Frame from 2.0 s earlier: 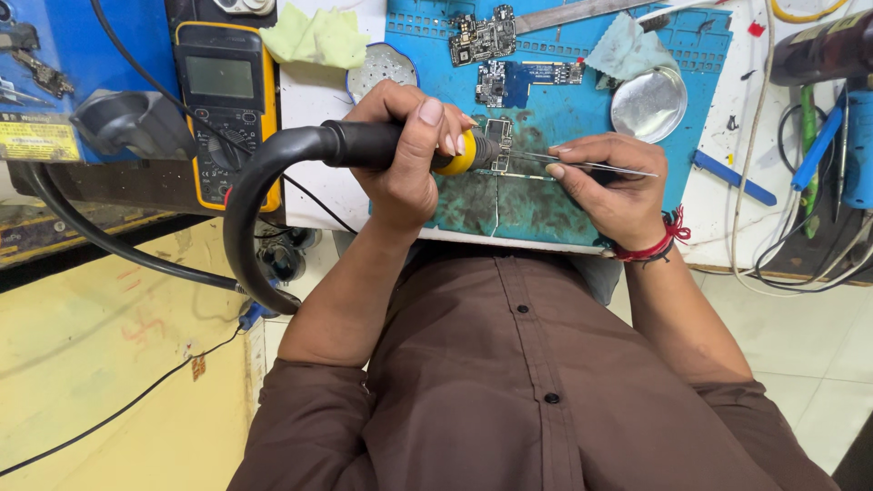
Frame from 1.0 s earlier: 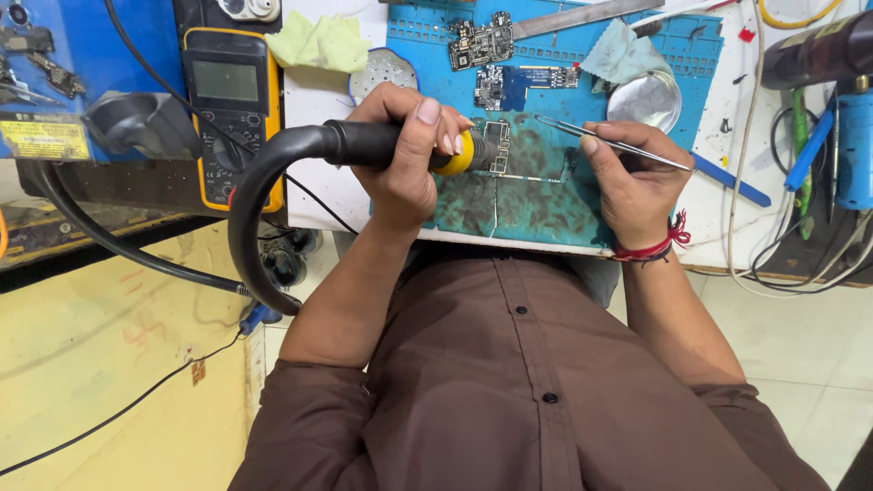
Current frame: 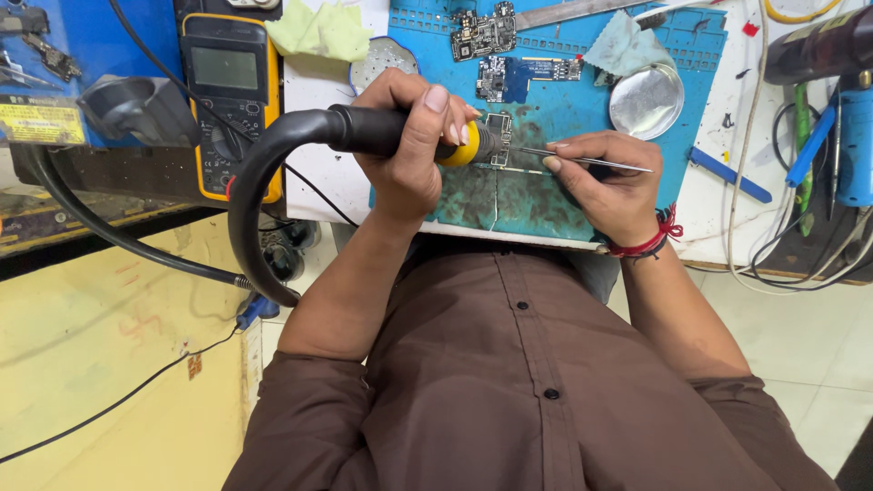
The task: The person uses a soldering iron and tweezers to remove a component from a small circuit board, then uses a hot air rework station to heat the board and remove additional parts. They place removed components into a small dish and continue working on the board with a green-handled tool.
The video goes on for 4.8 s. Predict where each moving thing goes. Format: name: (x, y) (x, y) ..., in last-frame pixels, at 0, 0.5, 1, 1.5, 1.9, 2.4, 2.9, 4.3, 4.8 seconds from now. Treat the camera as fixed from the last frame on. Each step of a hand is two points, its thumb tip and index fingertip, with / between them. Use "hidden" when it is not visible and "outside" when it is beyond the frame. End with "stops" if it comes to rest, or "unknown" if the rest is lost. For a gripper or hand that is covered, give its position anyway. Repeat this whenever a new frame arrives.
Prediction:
black and yellow hot air gun: (420, 136) (429, 133) (460, 116) (459, 115) (458, 114) (454, 111) (439, 110) (120, 110) (152, 130)
left hand: (434, 92)/(436, 117) (454, 87)/(449, 115) (503, 78)/(485, 110) (505, 80)/(487, 112) (504, 79)/(485, 112) (500, 75)/(481, 109) (486, 71)/(468, 104) (104, 174)/(125, 123) (209, 218)/(265, 187)
right hand: (553, 161)/(560, 151) (551, 162)/(558, 152) (551, 163)/(558, 153) (550, 164)/(558, 154) (551, 164)/(558, 154) (551, 164)/(559, 154) (560, 162)/(571, 152) (569, 152)/(581, 140) (567, 154)/(578, 139)

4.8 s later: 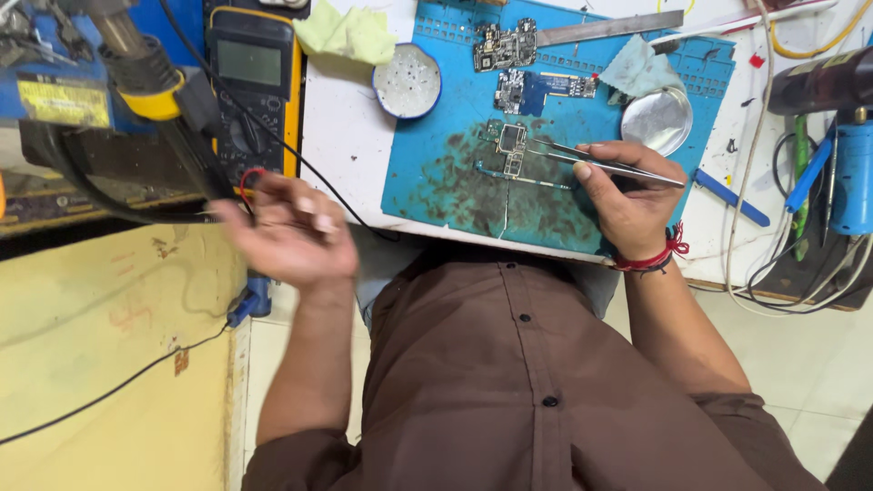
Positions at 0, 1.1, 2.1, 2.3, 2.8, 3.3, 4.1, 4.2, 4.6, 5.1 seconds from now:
metal tweezers: (608, 164) (593, 179) (590, 178) (585, 175) (588, 179) (584, 176) (601, 179) (600, 179) (588, 182) (590, 185)
small round blue dish with white inside: (406, 80) (478, 141) (497, 161) (497, 162) (498, 163) (499, 162) (417, 87) stops
left hand: (222, 210)/(281, 182) (494, 178)/(435, 108) (515, 195)/(463, 131) (517, 197)/(464, 132) (518, 197)/(465, 132) (520, 197)/(468, 133) (451, 125)/(387, 67) (471, 141)/(431, 93) (504, 180)/(497, 153) (508, 181)/(498, 154)
right hand: (584, 166)/(597, 152) (570, 179)/(583, 166) (564, 177)/(575, 165) (561, 176)/(573, 162) (562, 182)/(575, 168) (558, 178)/(570, 164) (576, 176)/(584, 169) (574, 176)/(581, 169) (566, 180)/(574, 170) (567, 183)/(574, 173)

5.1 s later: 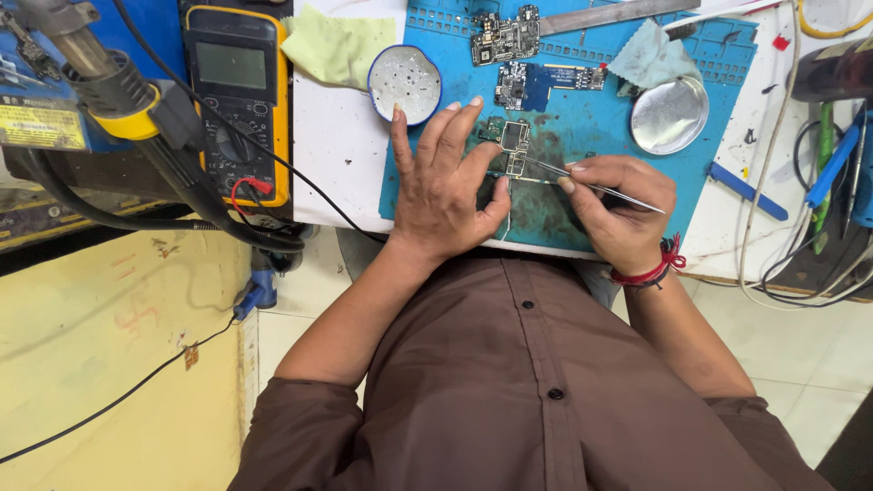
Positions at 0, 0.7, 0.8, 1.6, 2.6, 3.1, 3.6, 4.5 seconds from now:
metal tweezers: (592, 184) (595, 186) (595, 185) (594, 180) (594, 179) (631, 162) (610, 177) (594, 178)
right hand: (568, 182)/(576, 172) (570, 182)/(578, 174) (569, 182)/(577, 174) (573, 177)/(580, 168) (570, 177)/(579, 166) (607, 152)/(618, 147) (588, 168)/(600, 159) (569, 174)/(579, 168)

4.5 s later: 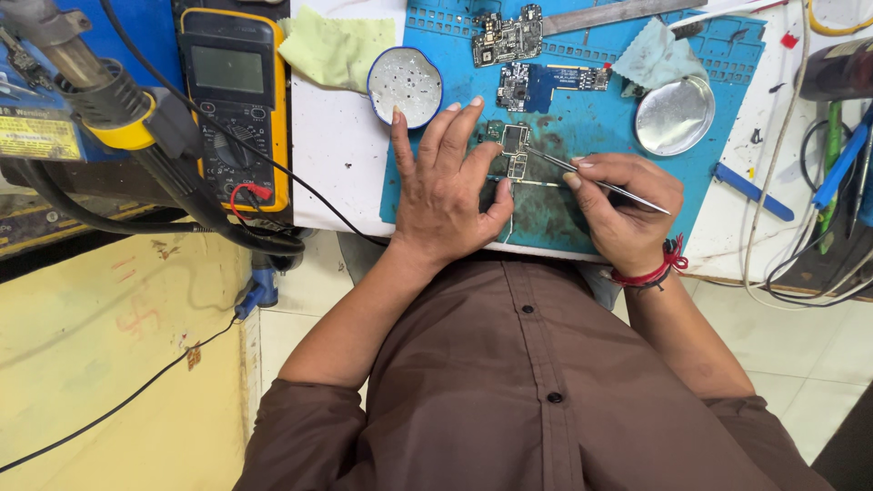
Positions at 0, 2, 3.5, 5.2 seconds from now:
metal tweezers: (597, 180) (596, 180) (620, 166) (413, 197)
left hand: (507, 183)/(492, 152) (505, 184)/(491, 150) (503, 183)/(500, 143) (449, 194)/(436, 176)
right hand: (573, 176)/(582, 170) (572, 178)/(582, 169) (591, 163)/(617, 146) outside

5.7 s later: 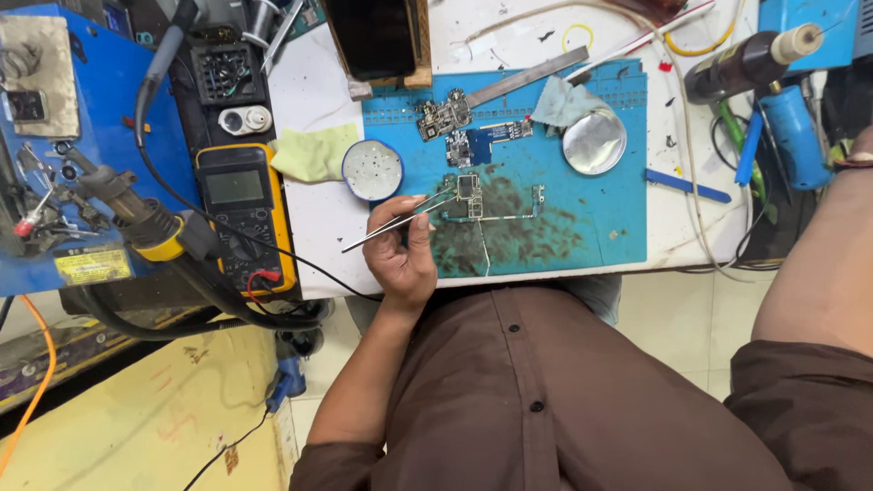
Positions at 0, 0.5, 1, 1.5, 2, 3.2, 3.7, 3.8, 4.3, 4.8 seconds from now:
metal tweezers: (400, 221) (406, 222) (415, 224) (420, 221) stops
green-handled soldering iron: hidden hidden (602, 197) (556, 221) stops
left hand: (424, 218)/(413, 206) (433, 217)/(422, 205) (441, 218)/(431, 206) (444, 214)/(439, 202) stops

